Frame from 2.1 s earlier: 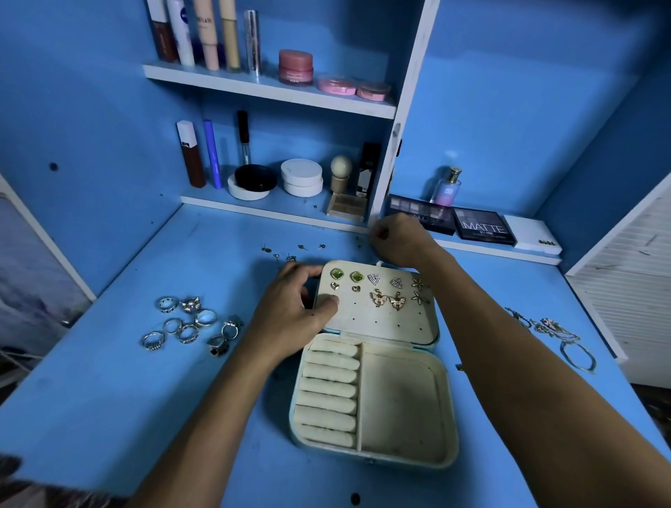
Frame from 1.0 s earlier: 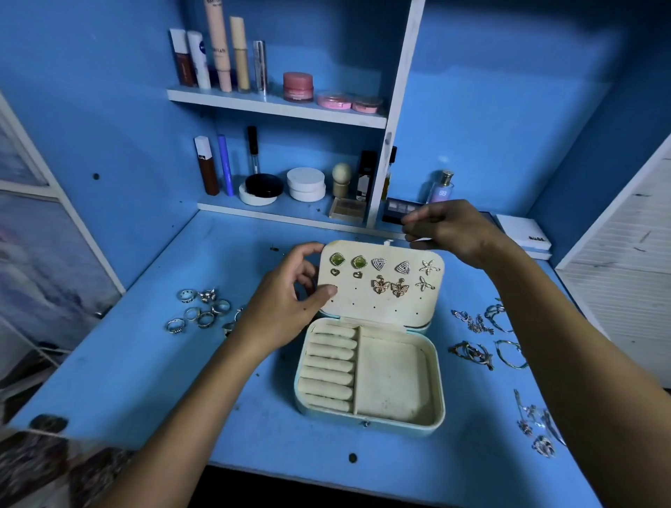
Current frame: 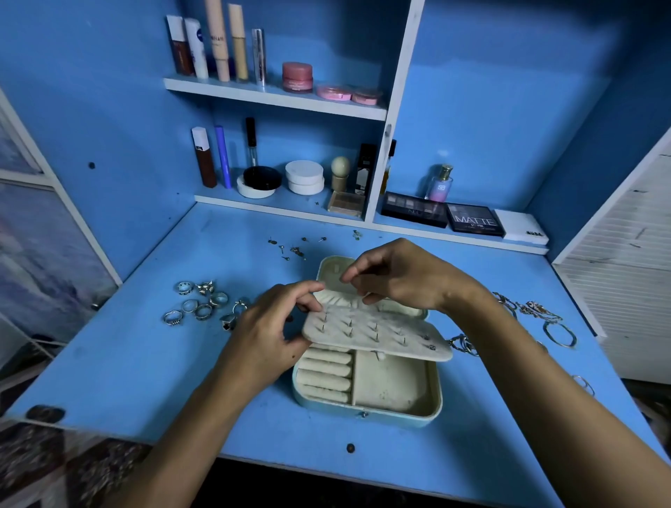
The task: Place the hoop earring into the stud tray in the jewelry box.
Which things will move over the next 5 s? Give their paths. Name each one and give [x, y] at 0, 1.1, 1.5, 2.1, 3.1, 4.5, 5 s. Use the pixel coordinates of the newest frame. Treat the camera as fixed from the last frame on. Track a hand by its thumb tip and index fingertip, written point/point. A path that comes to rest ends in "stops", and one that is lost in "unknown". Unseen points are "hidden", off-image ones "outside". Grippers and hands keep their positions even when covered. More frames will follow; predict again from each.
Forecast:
left hand: [310, 329]/[320, 284] [323, 332]/[320, 285] [324, 328]/[319, 281] [326, 327]/[316, 280] [327, 328]/[312, 283] [319, 331]/[301, 306] [318, 328]/[300, 307]
right hand: [355, 281]/[344, 284] [340, 293]/[332, 295] [331, 297]/[325, 300] [336, 300]/[329, 281] [327, 307]/[319, 292] [323, 311]/[324, 293] [321, 313]/[323, 297]

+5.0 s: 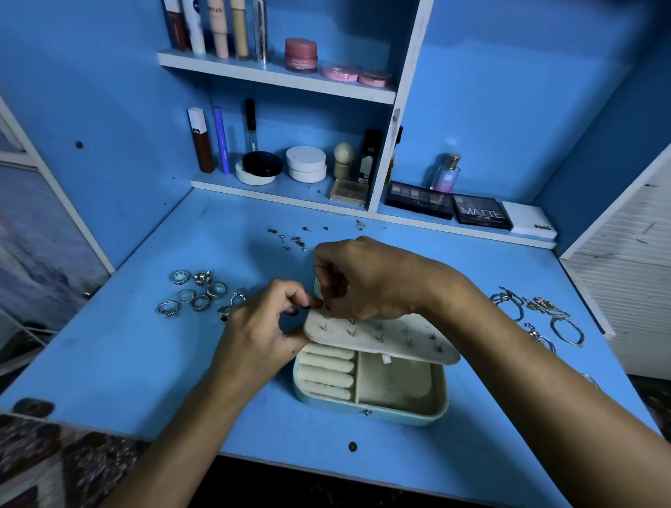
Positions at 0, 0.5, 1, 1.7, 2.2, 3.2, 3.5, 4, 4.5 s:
cream hinged stud tray of the jewelry box: [382, 334] [385, 318] [386, 278] [377, 271] [377, 276] stops
small silver stud earring: [282, 238] [282, 238] [282, 238] [282, 238] [282, 238] [282, 238] [290, 238] [292, 237] [310, 242]
left hand: [320, 322]/[302, 300] [321, 306]/[314, 295] [333, 280]/[321, 265] [332, 273]/[333, 254] [329, 273]/[330, 256] [276, 232]/[278, 227] [290, 234]/[293, 227] [289, 236]/[291, 235] [290, 225]/[296, 224]
right hand: [323, 306]/[326, 290] [349, 251]/[354, 251] [471, 206]/[441, 221] [453, 227]/[416, 240] [443, 236]/[414, 244] stops

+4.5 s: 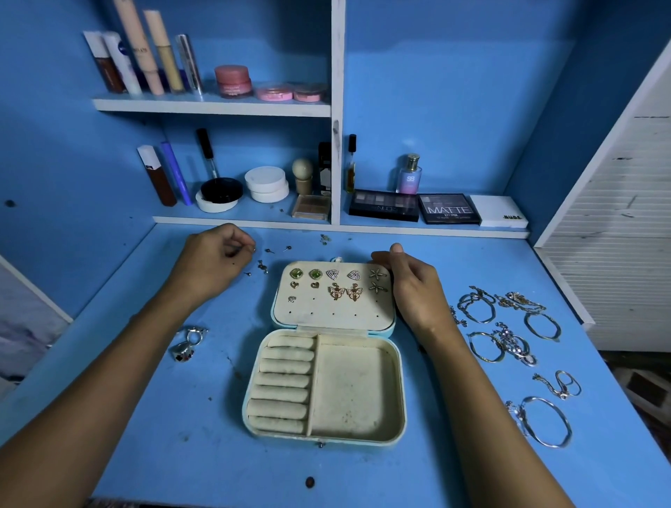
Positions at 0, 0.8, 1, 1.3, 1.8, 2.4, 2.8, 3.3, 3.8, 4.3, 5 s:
small silver stud earring: [268, 265] [298, 273] [302, 277] [310, 289] [312, 298] [316, 296] [313, 299] hidden hidden hidden hidden
left hand: [247, 250]/[252, 248] [296, 284]/[293, 270] [296, 288]/[300, 274] [305, 299]/[311, 283] [312, 306]/[313, 294] [317, 303]/[319, 289] [306, 282]/[300, 261] [316, 290]/[292, 253] [313, 294]/[298, 259] [313, 290]/[294, 256] [312, 291]/[293, 256]
right hand: [396, 244]/[370, 255] [395, 243]/[370, 254] [396, 243]/[369, 255] [396, 243]/[369, 254] [395, 243]/[369, 254] [395, 243]/[369, 255] [395, 242]/[369, 255] [396, 243]/[370, 254] [392, 247]/[370, 257] [347, 236]/[347, 246] [329, 236]/[329, 237]

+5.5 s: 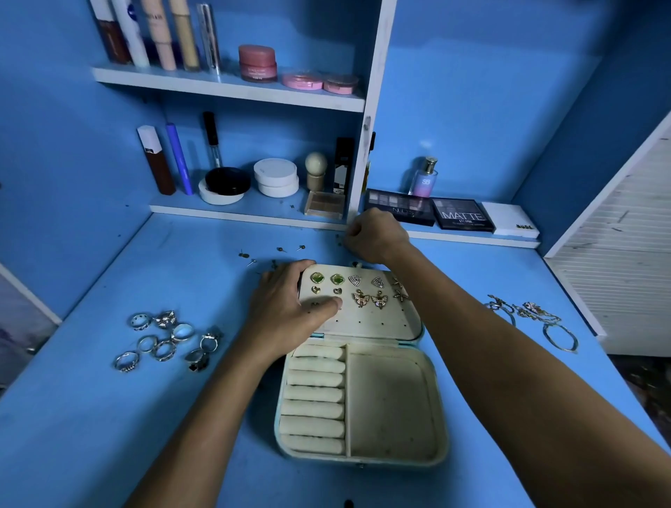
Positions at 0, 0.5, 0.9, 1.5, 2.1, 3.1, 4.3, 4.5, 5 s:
cream hinged stud tray of the jewelry box: [359, 302] [359, 302] [359, 299] [365, 293] [374, 337] [372, 358] stops
left hand: [338, 295]/[313, 256] [339, 296]/[314, 256] [338, 300]/[316, 253] [343, 300]/[322, 241] [332, 333]/[316, 315] [330, 354]/[329, 337] [328, 353]/[327, 337] [327, 353]/[326, 336] [328, 357]/[314, 331]
right hand: [347, 237]/[347, 243] [351, 240]/[359, 238] [380, 237]/[376, 239] [406, 238]/[402, 236] [385, 263]/[380, 260] [354, 315]/[345, 315] [348, 317]/[340, 320] [349, 325]/[337, 309] [346, 332]/[338, 304]

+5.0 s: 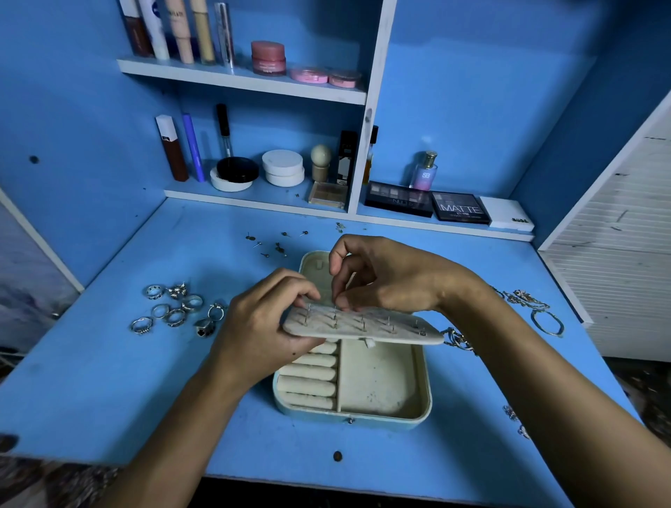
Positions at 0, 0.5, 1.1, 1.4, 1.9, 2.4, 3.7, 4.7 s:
cream hinged stud tray of the jewelry box: [364, 325] [364, 323] [363, 324] [363, 323] [363, 327] [363, 326] [361, 273] [356, 277]
left hand: [323, 325]/[312, 302] [320, 323]/[312, 301] [326, 321]/[313, 302] [322, 319]/[312, 301] [328, 319]/[310, 301] [324, 315]/[309, 300] [338, 283]/[312, 238] [328, 274]/[309, 235]
right hand: [341, 304]/[335, 278] [340, 304]/[335, 280] [338, 309]/[334, 289] [347, 299]/[331, 283] [334, 308]/[321, 288] [335, 308]/[323, 288] [440, 219]/[407, 233] [412, 255]/[394, 251]

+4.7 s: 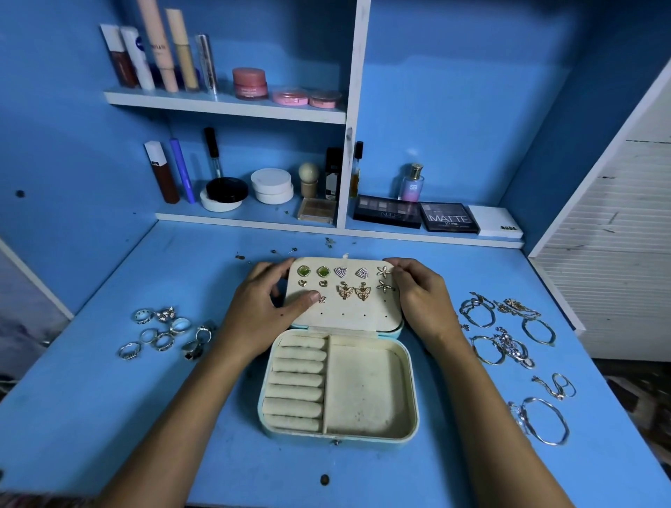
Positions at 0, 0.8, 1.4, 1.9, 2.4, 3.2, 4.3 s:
small silver stud earring: [240, 257] [240, 257] [245, 258] [248, 260] [273, 265] [330, 277] [345, 301]
left hand: [314, 291]/[296, 253] [231, 256]/[229, 245] [239, 258]/[239, 254] [240, 257]/[242, 256] [252, 242]/[255, 239] [322, 285]/[324, 271] [338, 299]/[339, 287]
right hand: [399, 269]/[381, 265] [399, 260]/[381, 264] [367, 264]/[380, 269] [352, 275]/[384, 264] [339, 284]/[383, 262] stops

